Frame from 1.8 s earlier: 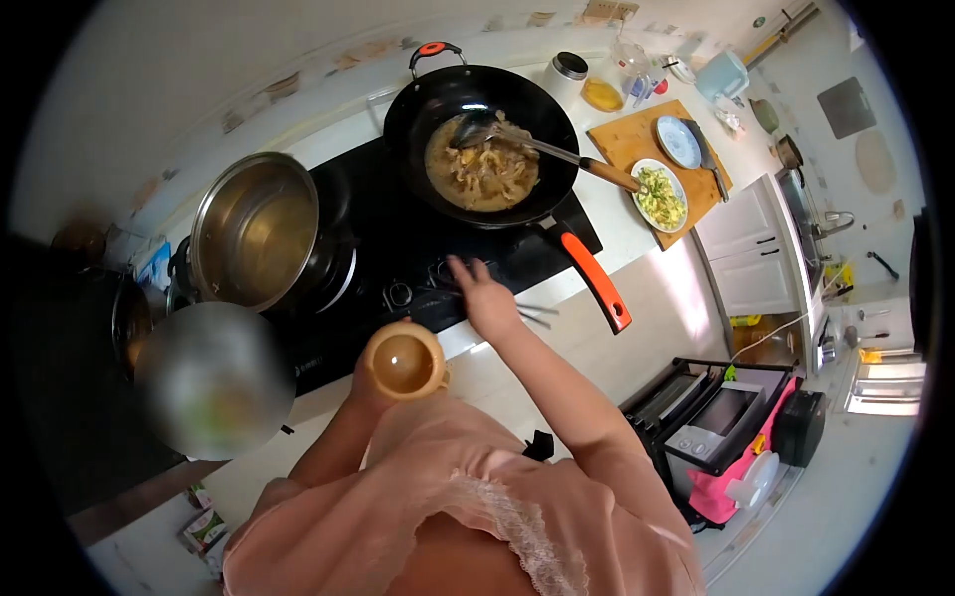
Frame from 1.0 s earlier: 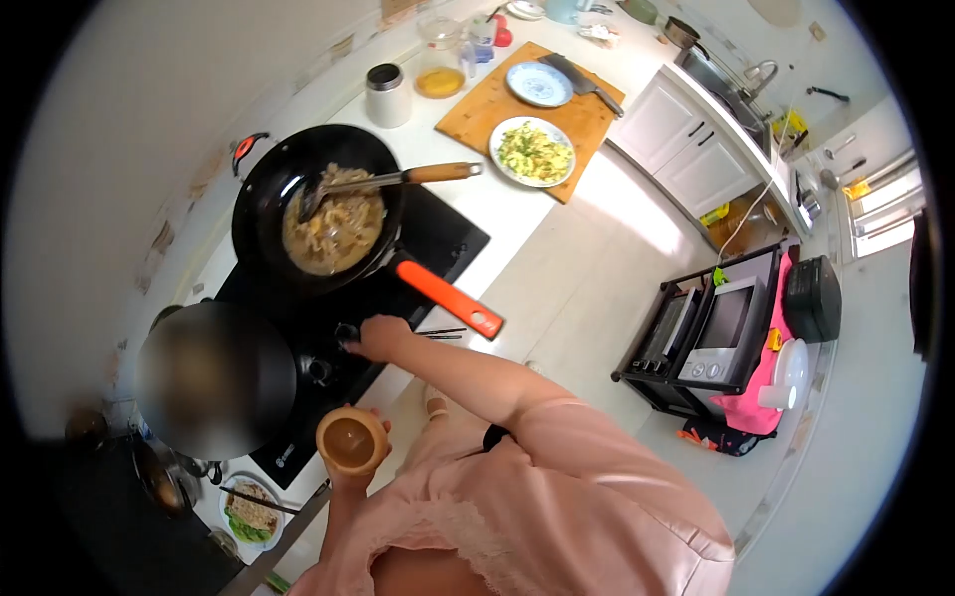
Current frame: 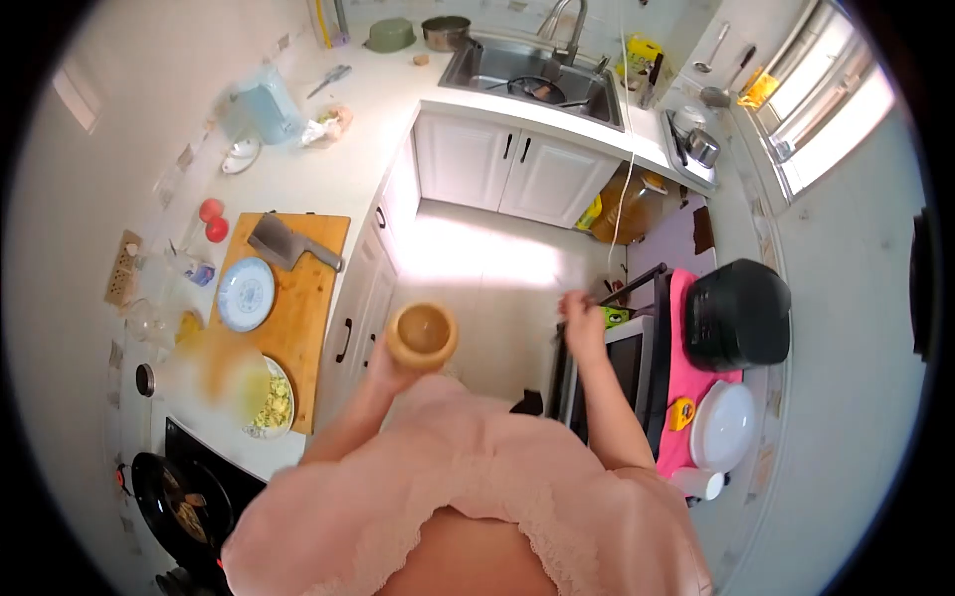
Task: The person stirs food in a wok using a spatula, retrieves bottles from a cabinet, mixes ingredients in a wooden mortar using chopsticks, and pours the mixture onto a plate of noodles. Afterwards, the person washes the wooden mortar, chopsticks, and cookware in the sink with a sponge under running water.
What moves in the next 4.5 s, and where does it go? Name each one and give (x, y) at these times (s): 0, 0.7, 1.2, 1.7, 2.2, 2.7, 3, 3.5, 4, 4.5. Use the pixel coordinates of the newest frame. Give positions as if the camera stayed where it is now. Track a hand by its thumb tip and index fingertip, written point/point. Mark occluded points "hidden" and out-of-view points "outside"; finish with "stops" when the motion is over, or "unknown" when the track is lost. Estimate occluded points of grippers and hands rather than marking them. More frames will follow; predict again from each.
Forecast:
wooden mortar: (422, 335) (502, 109) (511, 67) (492, 82) (479, 108) (493, 85) stops
black chopsticks: (594, 304) (574, 107) (536, 56) (522, 42) (543, 76) (557, 62) (551, 69) (563, 50) (553, 65) (546, 63)
brown chopstick: hidden (487, 87) (487, 87) (487, 87) (487, 87) (503, 58) (514, 38) (543, 81) (548, 83) (541, 80)
left hand: (415, 328)/(428, 317) (486, 104)/(496, 104) (498, 56)/(505, 63) (486, 73)/(492, 78) (473, 97)/(470, 107) (508, 66)/(508, 66) (522, 39)/(523, 44) (538, 66)/(539, 69) (545, 74)/(551, 80) (543, 76)/(548, 80)
right hand: (574, 293)/(563, 302) (574, 105)/(571, 106) (524, 59)/(528, 56) (514, 53)/(515, 46) (544, 85)/(540, 81) (551, 69)/(551, 65) (541, 73)/(544, 78) (555, 61)/(558, 56) (555, 77)/(550, 71) (575, 9)/(575, 10)

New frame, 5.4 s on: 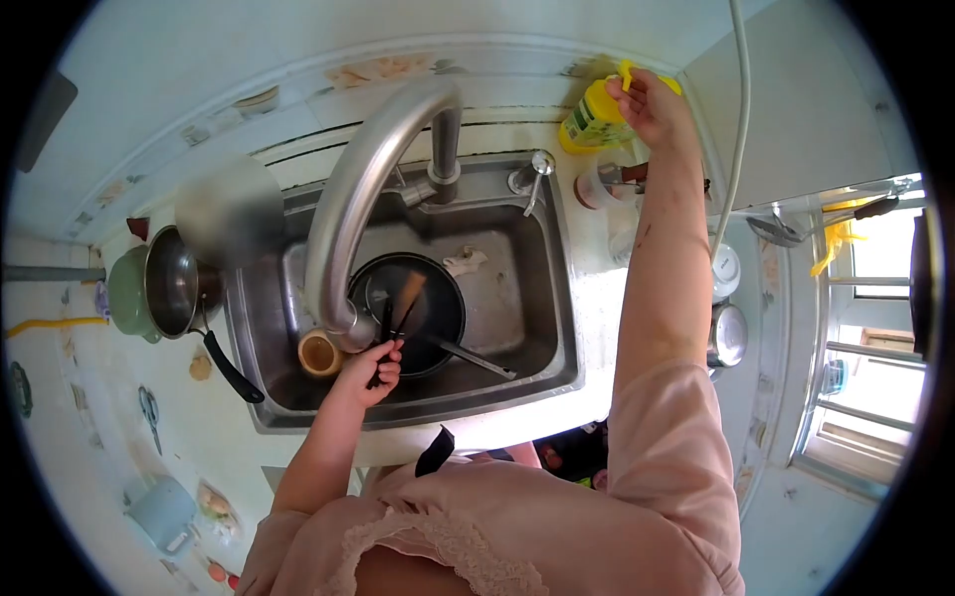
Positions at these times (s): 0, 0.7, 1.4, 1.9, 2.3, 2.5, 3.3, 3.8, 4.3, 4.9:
black chopsticks: (386, 337) (364, 386) (354, 391) (372, 379) (382, 376) (393, 388) (384, 370) (397, 370) (408, 369) (391, 367)
brown chopstick: (388, 331) (370, 376) (359, 384) (377, 367) hidden hidden hidden hidden (409, 368) (390, 363)
white dishcloth: (464, 262) (464, 262) (465, 261) (411, 298) (390, 346) (394, 342) (405, 309) (382, 338) (486, 273) (305, 350)
left hand: (390, 342)/(398, 344) (381, 373)/(382, 376) (364, 387)/(374, 395) (387, 376)/(394, 379) (387, 353)/(397, 371) (399, 361)/(405, 390) (394, 372)/(399, 397) (357, 350)/(388, 378) (416, 395)/(416, 407) (304, 375)/(296, 368)
right hand: (635, 67)/(624, 76) (639, 98)/(635, 114) (471, 264)/(465, 256) (416, 310)/(426, 298) (393, 333)/(395, 345) (393, 331)/(400, 332) (393, 300)/(398, 303) (379, 341)/(380, 344) (493, 270)/(498, 264) (322, 363)/(311, 340)

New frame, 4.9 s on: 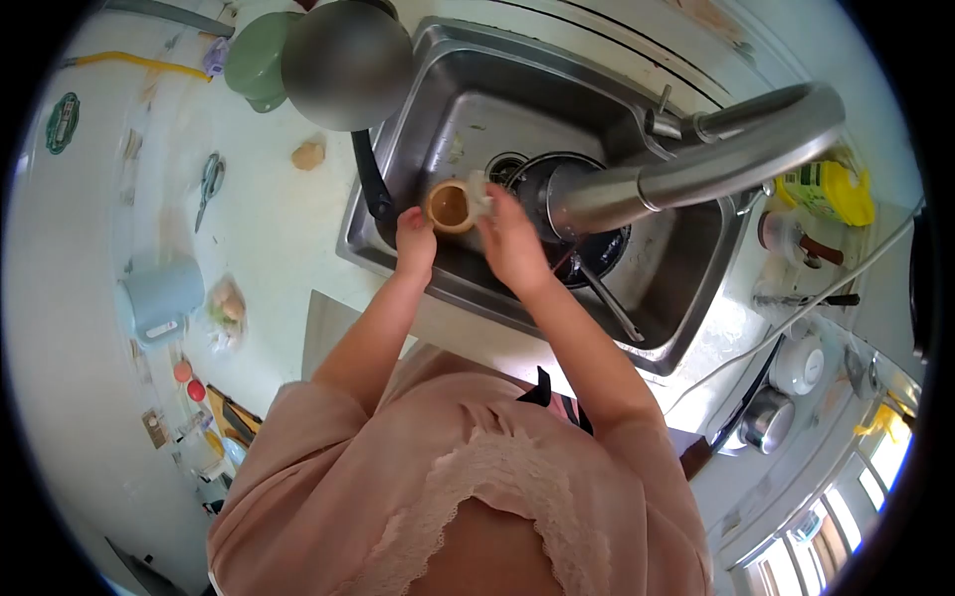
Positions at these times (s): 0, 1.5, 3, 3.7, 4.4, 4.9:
wooden mortar: (449, 207) (468, 211) (465, 225) (483, 234) (497, 206) (496, 239)
white dishcloth: (479, 195) hidden (494, 169) (522, 200) (546, 228) (513, 188)
left hand: (429, 220)/(422, 209) (438, 196)/(465, 203) (434, 221)/(455, 214) (446, 210)/(494, 215) (456, 202)/(471, 192) (470, 247)/(476, 226)
right hand: (485, 219)/(490, 189) (462, 227)/(475, 219) (496, 204)/(508, 178) (535, 198)/(502, 200) (538, 221)/(537, 219) (512, 174)/(515, 179)

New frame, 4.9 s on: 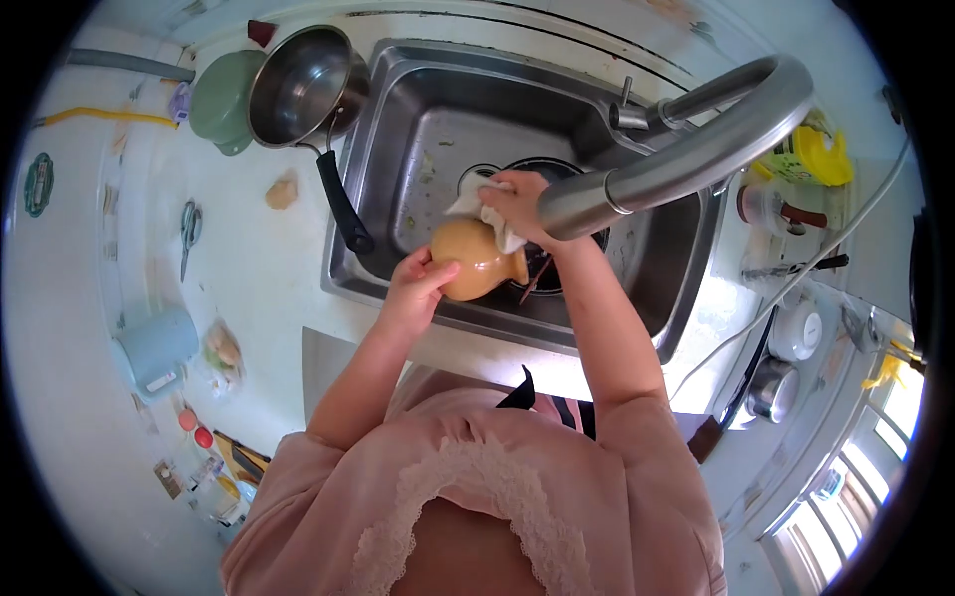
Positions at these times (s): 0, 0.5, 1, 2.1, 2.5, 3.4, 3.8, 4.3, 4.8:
wooden mortar: (475, 258) (462, 245) (448, 233) (528, 230) (561, 259) (540, 231) (522, 218) (514, 212) (528, 223)
white dishcloth: (485, 204) (500, 203) (464, 263) (526, 183) hidden hidden hidden hidden hidden
left hand: (450, 268)/(454, 246) (416, 235)/(444, 226) (425, 229)/(456, 219) (506, 177)/(523, 197) (545, 193)/(546, 211) (531, 221)/(524, 196) (507, 215)/(504, 190) (518, 216)/(510, 192) (523, 227)/(508, 178)
right hand: (482, 190)/(486, 195) (490, 204)/(499, 190) (476, 273)/(472, 246) (559, 199)/(563, 172) (576, 201)/(567, 207) (586, 188)/(594, 196) (571, 205)/(579, 176) (521, 272)/(524, 228) (558, 223)/(558, 206)

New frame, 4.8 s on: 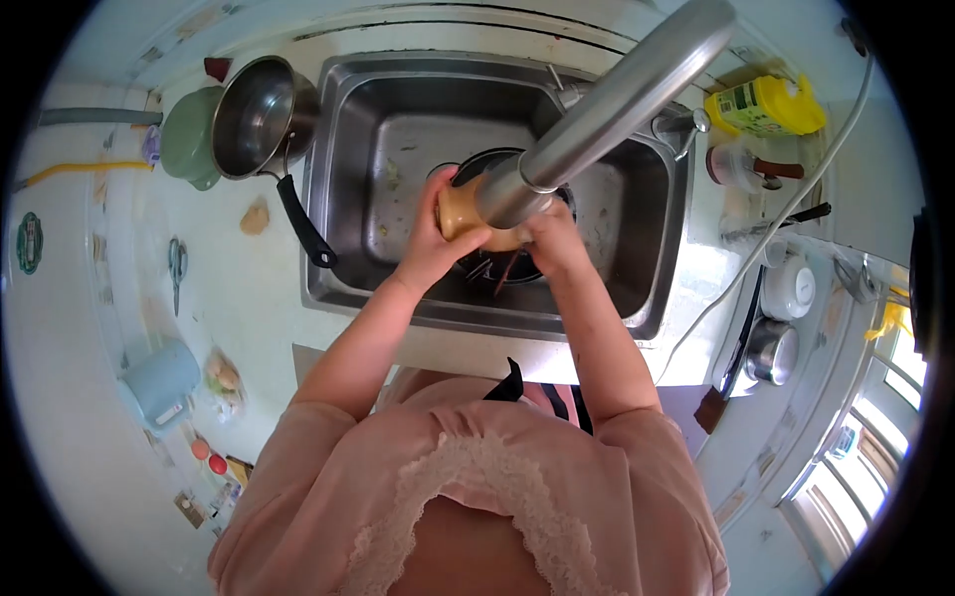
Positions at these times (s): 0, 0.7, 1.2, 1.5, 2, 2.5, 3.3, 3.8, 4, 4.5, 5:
wooden mortar: (477, 216) (480, 215) (502, 212) (494, 225) (503, 227) (516, 222) (513, 241) (505, 256) (494, 253) (490, 247) (498, 248)
plastic cup holding a brown-handled knife: (734, 164) (734, 164) (734, 164) (734, 164) (734, 164) (734, 164) (734, 164) (734, 164) (734, 164) (743, 166) (762, 155)
left hand: (473, 220)/(454, 175) (454, 184)/(453, 188) (462, 158)/(468, 145) (454, 164)/(470, 171) (465, 185)/(495, 192) (519, 232)/(506, 168) (497, 260)/(488, 198) (497, 274)/(487, 213) (485, 274)/(468, 208) (482, 269)/(463, 205) (489, 268)/(479, 209)
right hand: (506, 212)/(505, 195) (525, 209)/(563, 187) (556, 159)/(514, 162) (548, 172)/(508, 176) (546, 160)/(526, 175) (541, 189)/(510, 188) (726, 212)/(721, 209) (748, 227)/(731, 230) (750, 234)/(735, 237) (737, 159)/(761, 196) (749, 147)/(771, 172)

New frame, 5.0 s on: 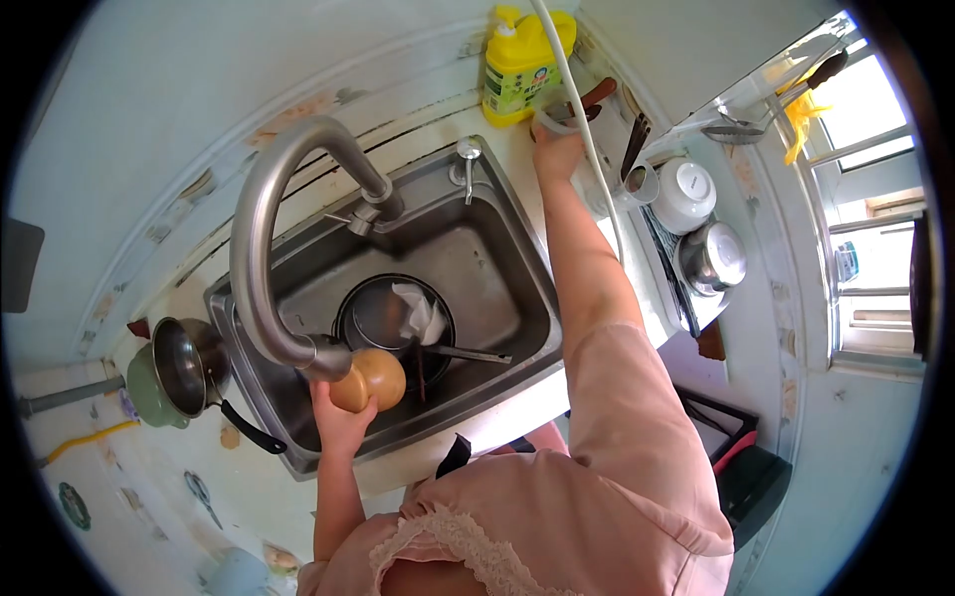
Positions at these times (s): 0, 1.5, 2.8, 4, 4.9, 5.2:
wooden mortar: (369, 381) (369, 352) (347, 379) (383, 324) (531, 194) (527, 177)
plastic cup holding a brown-handled knife: (561, 113) (544, 171) stops
left hand: (372, 398)/(337, 363) (378, 370)/(332, 332) (334, 359)/(355, 344) (350, 340)/(352, 324) (356, 376)/(362, 370) (364, 375)/(370, 369)
right hand: (535, 124)/(575, 123) (377, 314)/(361, 332) (357, 358)/(341, 343) (391, 342)/(396, 274) (527, 202)/(568, 164) (520, 180)/(559, 145)

